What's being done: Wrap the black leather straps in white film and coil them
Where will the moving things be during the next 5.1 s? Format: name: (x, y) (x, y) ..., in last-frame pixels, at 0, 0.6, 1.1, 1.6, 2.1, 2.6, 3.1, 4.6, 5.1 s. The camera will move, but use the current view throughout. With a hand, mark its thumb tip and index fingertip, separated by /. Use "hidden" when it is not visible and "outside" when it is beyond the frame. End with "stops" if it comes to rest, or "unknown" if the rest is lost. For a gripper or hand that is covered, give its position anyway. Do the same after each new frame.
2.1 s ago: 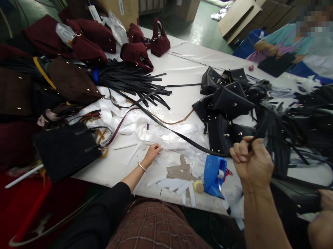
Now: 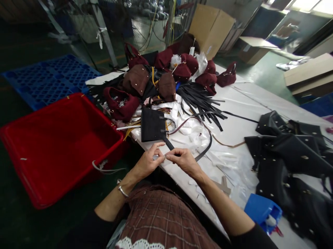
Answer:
black leather strap: (209, 144) (199, 142) (182, 140) (185, 144) (187, 143) (186, 143) (189, 144) hidden hidden
translucent white film sleeve: (160, 157) (153, 158) (149, 157) (155, 158) (151, 158) (140, 157) (149, 162) hidden hidden
left hand: (165, 157)/(165, 145) (153, 157)/(149, 160) (149, 155)/(147, 161) (130, 210)/(139, 214) (155, 155)/(151, 158) (139, 156)/(140, 160) (150, 162)/(149, 163) unknown
right hand: (165, 157)/(165, 158) (161, 151)/(160, 150) (152, 158)/(157, 156) (163, 156)/(167, 161) (166, 150)/(166, 152) (161, 160)/(168, 170) (156, 165)/(163, 171) (174, 165)/(171, 164) outside

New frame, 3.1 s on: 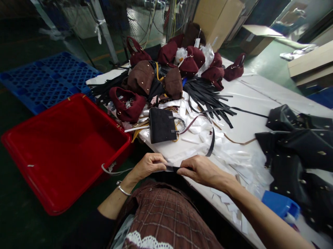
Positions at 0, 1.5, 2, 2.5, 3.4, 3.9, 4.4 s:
black leather strap: (211, 147) hidden hidden (91, 239) (102, 229) (117, 161) (102, 189)
translucent white film sleeve: (169, 167) hidden hidden hidden (60, 216) (80, 208) (83, 231)
right hand: (178, 171)/(184, 176) (188, 166)/(184, 164) outside (143, 202)/(154, 190) (78, 218)/(101, 206) unknown

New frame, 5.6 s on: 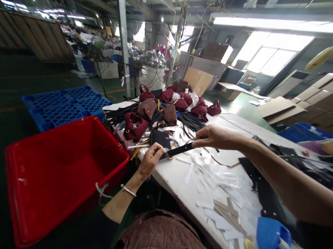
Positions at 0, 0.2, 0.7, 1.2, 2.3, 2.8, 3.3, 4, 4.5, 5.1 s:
black leather strap: (180, 150) (184, 149) (217, 155) (225, 154) (204, 167) (216, 157) (205, 168) (203, 170) (218, 158) (205, 173)
translucent white film sleeve: (163, 155) (181, 144) (213, 154) (224, 153) (203, 165) (217, 156) (205, 167) (204, 170) (218, 157) (204, 171)
left hand: (164, 149)/(162, 154) (184, 145)/(181, 151) (217, 150)/(211, 148) (217, 158)/(218, 153) (201, 158)/(197, 158) (211, 163)/(215, 172) (203, 162)/(197, 165) (200, 163)/(196, 164) (213, 164)/(216, 174) (193, 149)/(203, 155)
right hand: (190, 146)/(201, 148) (188, 154)/(196, 155) (213, 140)/(215, 154) (236, 147)/(232, 162) (207, 171)/(207, 176) (224, 147)/(217, 145) (211, 168)/(204, 179) (207, 173)/(208, 183) (220, 152)/(213, 151) (210, 166)/(201, 177)

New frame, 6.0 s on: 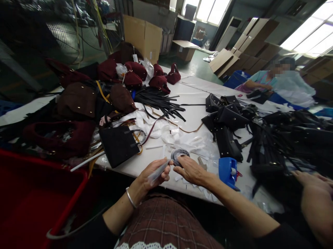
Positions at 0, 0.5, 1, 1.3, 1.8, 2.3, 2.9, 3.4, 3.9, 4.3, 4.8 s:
black leather strap: (180, 156) (185, 175) (191, 179) (181, 178) (168, 167) (168, 168) (166, 161) (164, 163) (163, 163) (164, 162) (167, 161)
translucent white film sleeve: (178, 156) (184, 174) (190, 179) (181, 178) (168, 167) (168, 168) (167, 161) (165, 163) (164, 163) (165, 162) (168, 161)
left hand: (167, 157)/(173, 164) (179, 165)/(183, 162) (188, 177)/(189, 178) (182, 179)/(180, 179) (172, 174)/(171, 174) (169, 173)/(170, 173) (167, 167)/(166, 167) (165, 171)/(164, 170) (164, 171)/(163, 169) (165, 170)/(164, 168) (168, 169)/(167, 168)
right hand: (175, 167)/(179, 168) (184, 164)/(179, 180) (191, 158)/(193, 177) (184, 160)/(180, 168) (172, 173)/(172, 172) (173, 172)/(173, 171) (199, 167)/(198, 168) (199, 165)/(197, 166) (195, 160)/(191, 156) (197, 159)/(194, 155) (197, 159)/(196, 157)

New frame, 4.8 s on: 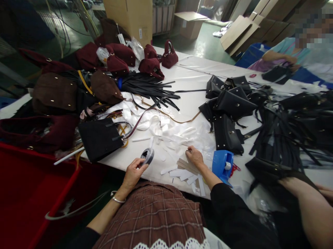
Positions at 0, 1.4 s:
black leather strap: (147, 156) (139, 157)
translucent white film sleeve: (148, 156) (139, 156)
left hand: (147, 164)/(147, 163) (138, 161)/(141, 160)
right hand: (188, 152)/(187, 150) (172, 152)/(175, 155)

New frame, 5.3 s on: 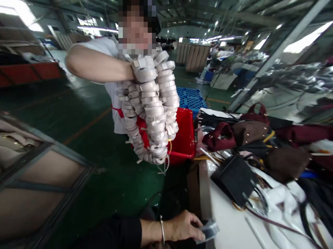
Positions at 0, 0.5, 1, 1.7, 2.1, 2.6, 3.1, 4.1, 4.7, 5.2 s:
black leather strap: (208, 231) outside outside outside (254, 234) (237, 209) (255, 236) (240, 220) (250, 224) (254, 229)
translucent white film sleeve: (209, 230) outside outside outside (255, 234) (238, 209) (256, 236) (241, 220) (251, 223) (255, 229)
brown and white paper strip: hidden hidden hidden outside (251, 247) (251, 247) (248, 236) (235, 227) (240, 226) (242, 219)
left hand: (206, 240)/(204, 232) outside outside outside (250, 243)/(245, 238) (235, 217)/(232, 216) (250, 247)/(248, 239) (242, 231)/(236, 220) (247, 237)/(238, 223) (248, 226)/(242, 228)

